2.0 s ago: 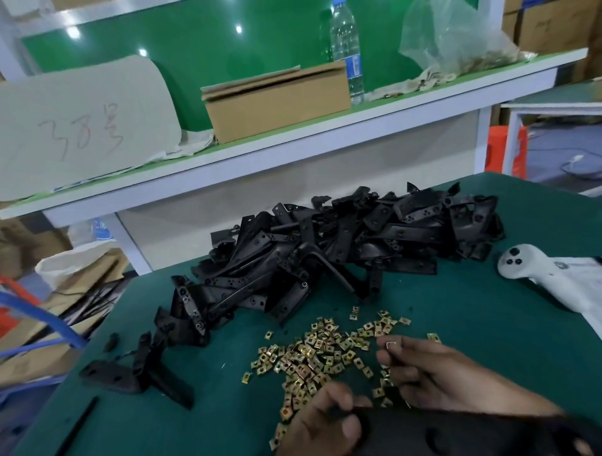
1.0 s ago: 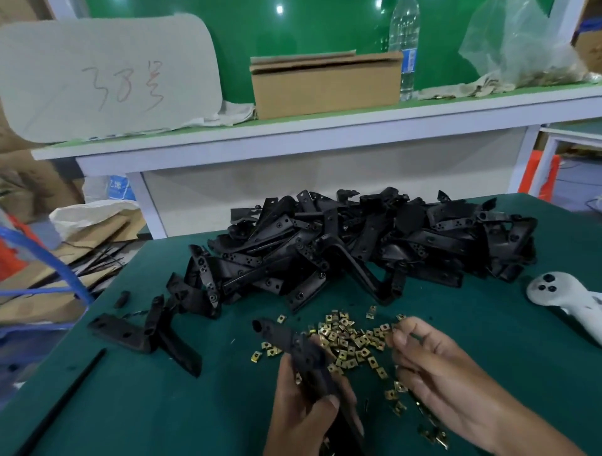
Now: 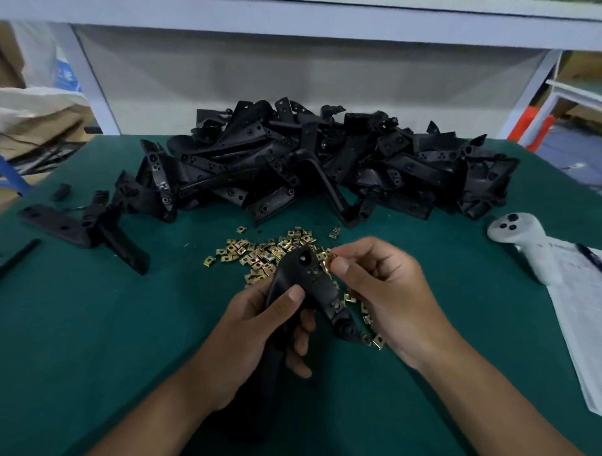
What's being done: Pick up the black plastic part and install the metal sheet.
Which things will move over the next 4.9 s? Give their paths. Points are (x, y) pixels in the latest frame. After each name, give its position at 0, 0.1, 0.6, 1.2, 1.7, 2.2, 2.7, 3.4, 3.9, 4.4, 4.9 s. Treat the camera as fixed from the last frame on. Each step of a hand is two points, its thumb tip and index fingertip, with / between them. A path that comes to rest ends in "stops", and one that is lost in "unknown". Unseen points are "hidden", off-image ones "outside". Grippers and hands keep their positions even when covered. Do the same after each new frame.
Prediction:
black angled plastic part: (285, 310) (285, 312) (284, 316) (282, 314) (271, 308) (273, 307) (273, 301) (279, 306) (283, 314) (290, 324) (290, 316)
small brass metal clip: (328, 259) (326, 260) (326, 266) (316, 277) (282, 247) (287, 256) (291, 255) (303, 264) (312, 276) (326, 292) (327, 282)
small brass metal clip: hidden hidden hidden hidden hidden hidden (334, 260) (335, 276) (338, 293) hidden hidden
left hand: (307, 293)/(317, 301) (307, 291)/(318, 302) (309, 295)/(318, 306) (307, 293)/(314, 301) (293, 274)/(299, 288) (307, 292)/(300, 307) (306, 290)/(301, 302) (314, 296)/(309, 301) (318, 310)/(318, 305) (327, 327)/(329, 309) (329, 316)/(316, 308)
right hand: (336, 261)/(331, 255) (331, 263)/(328, 257) (331, 264)/(327, 257) (328, 268)/(322, 279) (346, 302)/(325, 259) (338, 276)/(322, 256) (337, 269)/(326, 253) (330, 275)/(349, 286) (333, 299)/(351, 301) (334, 337)/(360, 334) (329, 321)/(361, 323)

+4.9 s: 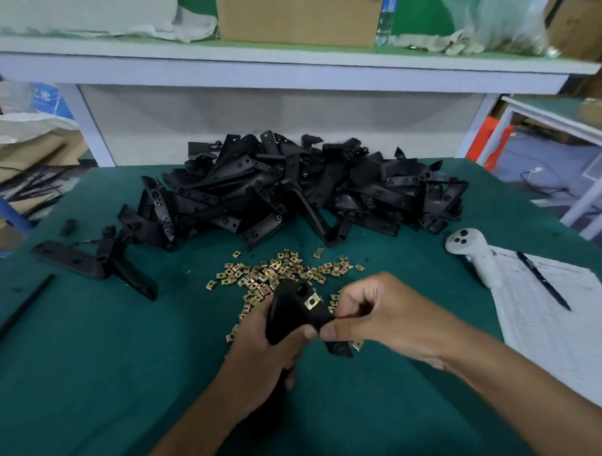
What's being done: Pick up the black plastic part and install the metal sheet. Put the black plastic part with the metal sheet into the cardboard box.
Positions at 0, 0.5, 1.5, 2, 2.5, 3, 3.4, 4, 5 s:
black angled plastic part: (285, 329) (287, 361) outside hidden hidden hidden hidden hidden hidden
black angled plastic part: (130, 273) (130, 273) (130, 273) (130, 273) (130, 273) (129, 262) (200, 288) (265, 374) (289, 407)
small brass metal clip: (312, 301) (290, 309) (595, 426) hidden hidden hidden hidden hidden hidden
small brass metal clip: hidden hidden hidden hidden hidden hidden (354, 309) (364, 330) (295, 327)
left hand: (315, 328)/(305, 321) (310, 337)/(302, 332) (575, 420)/(587, 409) outside (202, 258)/(198, 255) (124, 282)/(115, 276) (226, 321)/(232, 296) (270, 357)/(272, 343) (287, 372)/(305, 379)
right hand: (315, 331)/(338, 332) (314, 340)/(313, 309) outside unknown

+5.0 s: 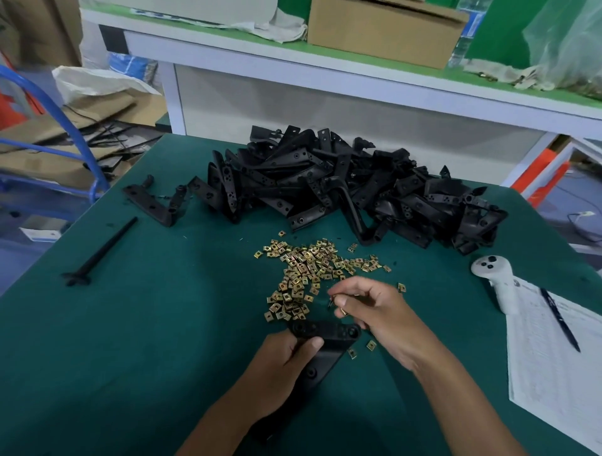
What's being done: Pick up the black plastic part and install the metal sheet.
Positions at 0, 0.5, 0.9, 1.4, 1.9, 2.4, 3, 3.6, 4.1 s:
black angled plastic part: (315, 362) (316, 364) (317, 355) (317, 313) (306, 303) (325, 314) (321, 314) (319, 317) (316, 317)
small brass metal clip: (332, 302) (317, 317) (316, 309) (323, 275) (308, 262) (316, 275) (315, 279) (318, 286) (319, 284)
small brass metal clip: hidden hidden hidden hidden hidden (353, 260) (350, 259) (338, 269) (340, 274)
left hand: (319, 335)/(329, 346) (319, 337)/(331, 338) (323, 326)/(324, 342) (326, 281)/(330, 268) (309, 269)/(313, 255) (337, 290)/(337, 274) (335, 291)/(338, 284) (337, 296)/(332, 296) (335, 294)/(334, 295)
right hand: (336, 296)/(328, 291) (317, 311)/(313, 311) (317, 306)/(316, 306) (328, 260)/(320, 270) (350, 267)/(351, 248) (354, 257)/(352, 247) (353, 260)/(348, 253) (339, 268)/(341, 255) (339, 273)/(340, 263)

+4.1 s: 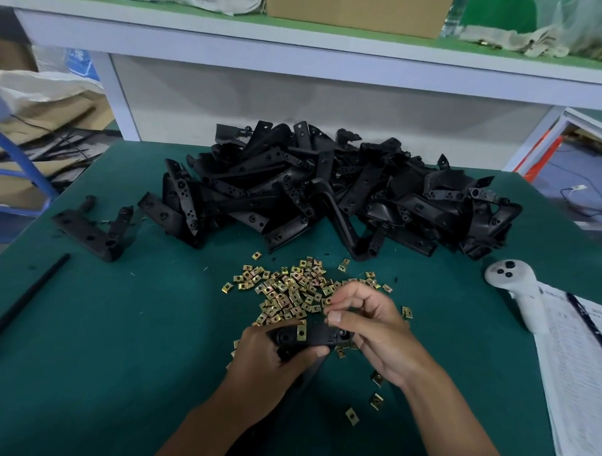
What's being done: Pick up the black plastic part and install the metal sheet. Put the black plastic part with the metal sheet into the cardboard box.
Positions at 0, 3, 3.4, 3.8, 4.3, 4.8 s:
black angled plastic part: (334, 209) (316, 203) (307, 213) (284, 253) (248, 316) (244, 290)
left hand: (324, 344)/(323, 348) (343, 224)/(332, 238) (319, 249)/(323, 236) unknown

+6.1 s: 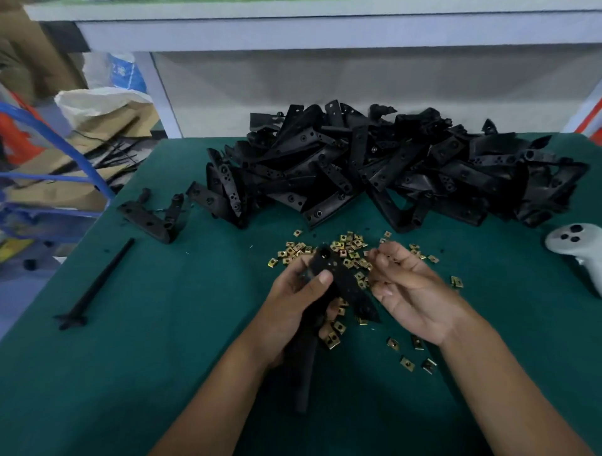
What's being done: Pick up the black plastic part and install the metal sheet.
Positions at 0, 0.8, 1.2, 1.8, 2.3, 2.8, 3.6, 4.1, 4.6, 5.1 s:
black angled plastic part: (315, 306) (321, 311) (321, 310) (326, 308) (322, 302) (315, 292) stops
small brass metal clip: (373, 258) (356, 265) (355, 265) (340, 258) (328, 254) (311, 248) (317, 247) (322, 252) (326, 255) (327, 256)
small brass metal clip: hidden hidden hidden hidden hidden hidden hidden (371, 261) (362, 264) (358, 270)
left hand: (335, 272)/(331, 275) (342, 283)/(340, 277) (345, 284)/(337, 279) (351, 283)/(339, 279) (335, 266)/(330, 267) (338, 285)/(324, 268) (344, 276)/(332, 267) (346, 285)/(326, 268) stops
right hand: (373, 262)/(379, 251) (359, 269)/(356, 265) (357, 265)/(357, 269) (361, 262)/(362, 271) (367, 269)/(346, 253) (366, 269)/(351, 253) (368, 272)/(350, 252) (373, 261)/(358, 250) (365, 260)/(353, 256) (362, 267)/(349, 263)

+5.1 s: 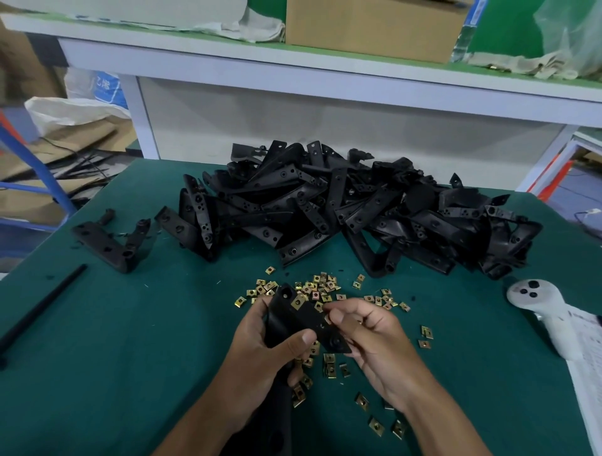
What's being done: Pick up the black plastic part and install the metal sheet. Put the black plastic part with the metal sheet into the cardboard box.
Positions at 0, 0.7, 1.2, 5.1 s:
black angled plastic part: (280, 343) (278, 342) (337, 361) hidden
black angled plastic part: (303, 246) (303, 246) (303, 246) (324, 334)
small brass metal clip: (297, 302) (291, 300) (331, 315) hidden
small brass metal clip: (328, 319) (316, 321) (367, 324) hidden
left hand: (318, 336)/(299, 317) (312, 331)/(293, 315) (318, 333)/(319, 306) (334, 321)/(335, 321)
right hand: (332, 316)/(320, 310) (329, 328)/(317, 316) (373, 346)/(378, 313) (369, 302)/(354, 306)

